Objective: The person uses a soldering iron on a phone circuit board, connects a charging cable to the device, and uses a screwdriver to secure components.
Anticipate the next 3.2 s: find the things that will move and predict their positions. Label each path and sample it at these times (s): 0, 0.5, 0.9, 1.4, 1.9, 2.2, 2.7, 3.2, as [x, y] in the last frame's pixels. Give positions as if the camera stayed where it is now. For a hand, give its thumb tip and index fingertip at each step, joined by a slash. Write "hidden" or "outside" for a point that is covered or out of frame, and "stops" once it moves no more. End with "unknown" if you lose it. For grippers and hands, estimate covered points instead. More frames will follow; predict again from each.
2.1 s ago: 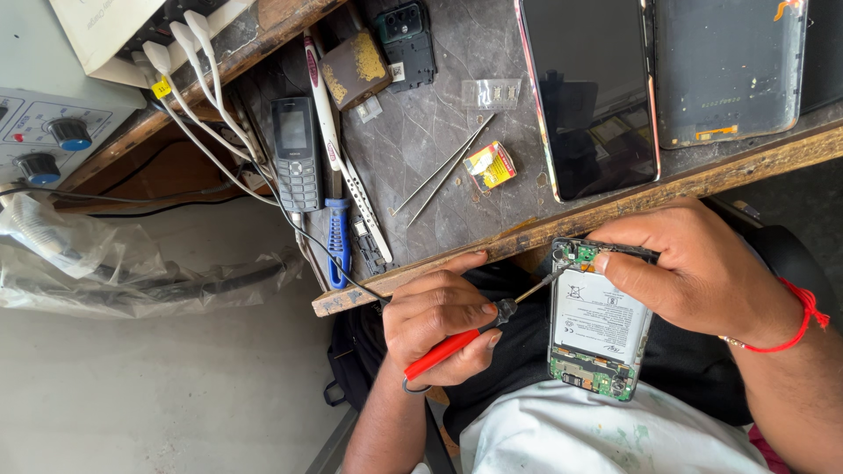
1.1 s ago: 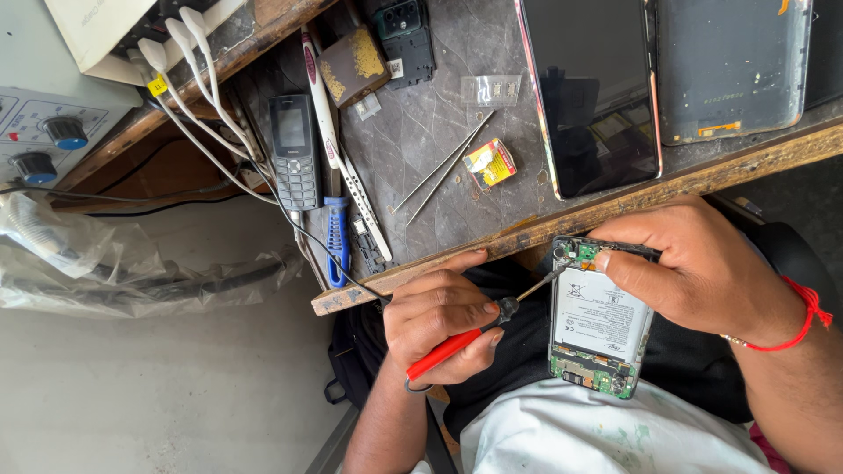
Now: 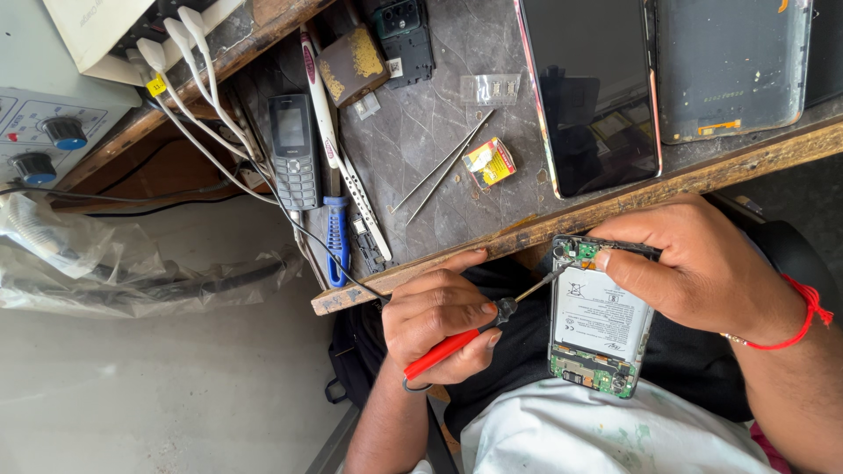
red-handled soldering iron: [482, 327] [484, 326] [483, 326] [483, 327] [482, 328] [482, 328] [456, 341] [425, 357]

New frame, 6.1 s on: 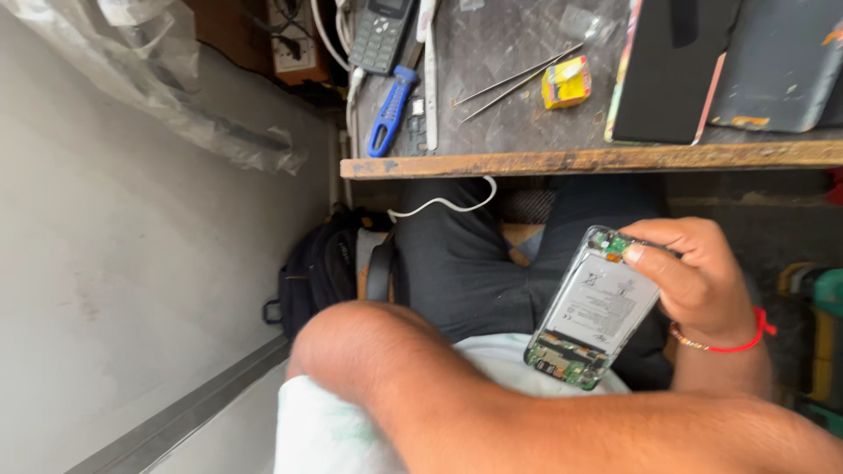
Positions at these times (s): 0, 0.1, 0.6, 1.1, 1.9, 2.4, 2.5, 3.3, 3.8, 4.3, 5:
opened smartphone with exposed battery and circuit boards: [593, 309] [600, 301] [575, 339] [575, 333] [574, 327] stops
left hand: outside [705, 462]/[723, 423] [561, 288]/[568, 266] [550, 291]/[563, 272] [552, 298]/[564, 271] [553, 298]/[562, 278] [554, 298]/[562, 279] [561, 297]/[558, 293] [564, 297]/[559, 292] [565, 296]/[552, 295] [568, 295]/[550, 292]
right hand: [633, 255]/[606, 256] [627, 263]/[602, 265] [598, 292]/[572, 291] [594, 283]/[585, 262] [586, 291]/[601, 262] [583, 288]/[585, 268] [585, 289]/[581, 269] [582, 289]/[586, 280] stops

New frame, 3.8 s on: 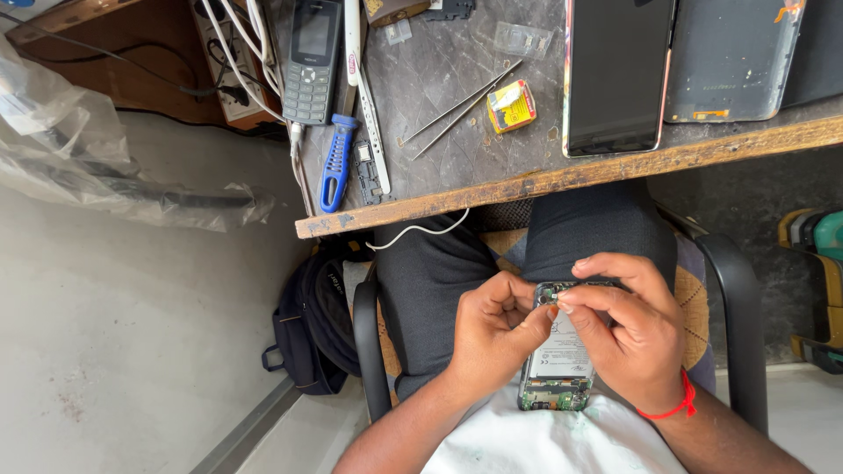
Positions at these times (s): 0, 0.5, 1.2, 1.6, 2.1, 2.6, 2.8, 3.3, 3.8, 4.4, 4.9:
left hand: [553, 310]/[546, 305] [554, 310]/[539, 310] [556, 310]/[537, 310] [557, 310]/[538, 312] [552, 307]/[536, 313] [554, 310]/[543, 309] [545, 311]/[547, 307] [559, 310]/[547, 306] [565, 305]/[541, 306] [562, 311]/[539, 311] [529, 333]/[544, 281]

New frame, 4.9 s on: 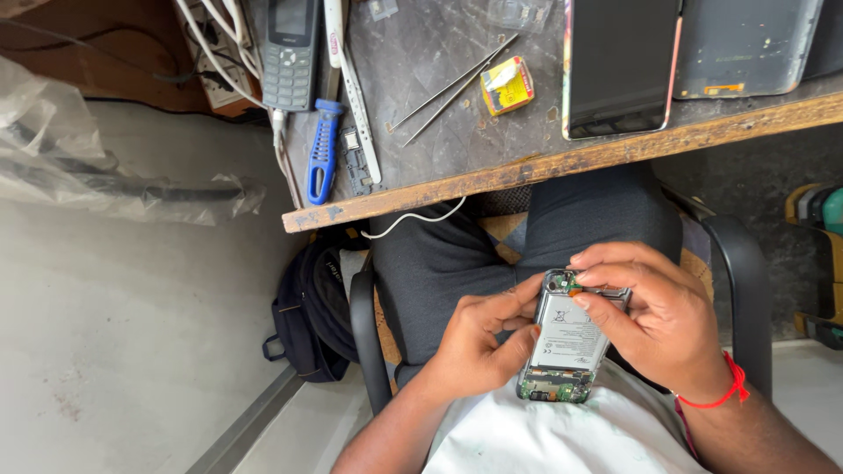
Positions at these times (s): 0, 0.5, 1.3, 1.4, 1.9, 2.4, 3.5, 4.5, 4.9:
left hand: [531, 327]/[546, 273] [540, 309]/[544, 280] [540, 300]/[540, 288] [543, 303]/[541, 290] [560, 304]/[544, 299] [554, 299]/[542, 299] [557, 300]/[539, 308] [555, 310]/[537, 320] [556, 314]/[536, 325]

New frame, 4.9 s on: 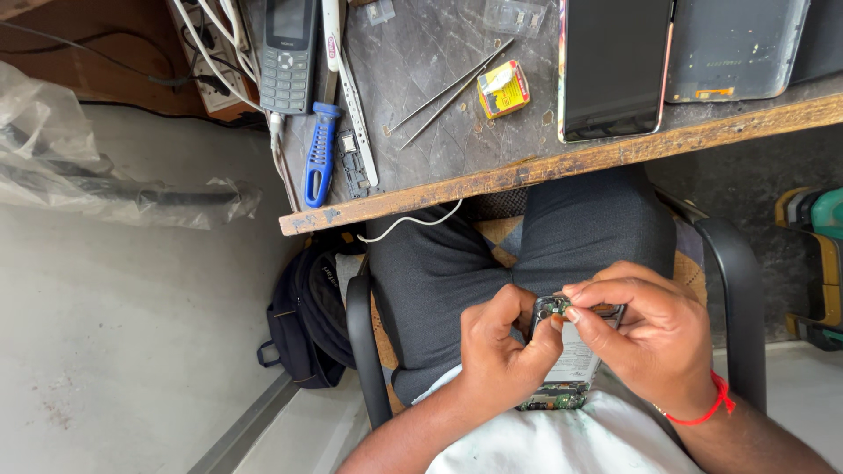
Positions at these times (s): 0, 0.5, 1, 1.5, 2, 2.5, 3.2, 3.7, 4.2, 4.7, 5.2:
left hand: [552, 316]/[532, 326] [557, 317]/[535, 326] [558, 317]/[538, 320] [559, 320]/[543, 320] [560, 322]/[544, 323] [561, 324]/[546, 322] [562, 325]/[544, 325] [562, 328]/[545, 326] [563, 329]/[548, 330] [562, 336]/[549, 333] [560, 336]/[548, 333]
right hand: [577, 310]/[576, 296] [574, 314]/[575, 300] [579, 313]/[572, 299] [580, 314]/[578, 303] [583, 317]/[580, 301] [591, 313]/[584, 297] [582, 315]/[593, 307] [588, 310]/[599, 302] [580, 324]/[587, 321] [584, 324]/[586, 332] [578, 322]/[588, 334]

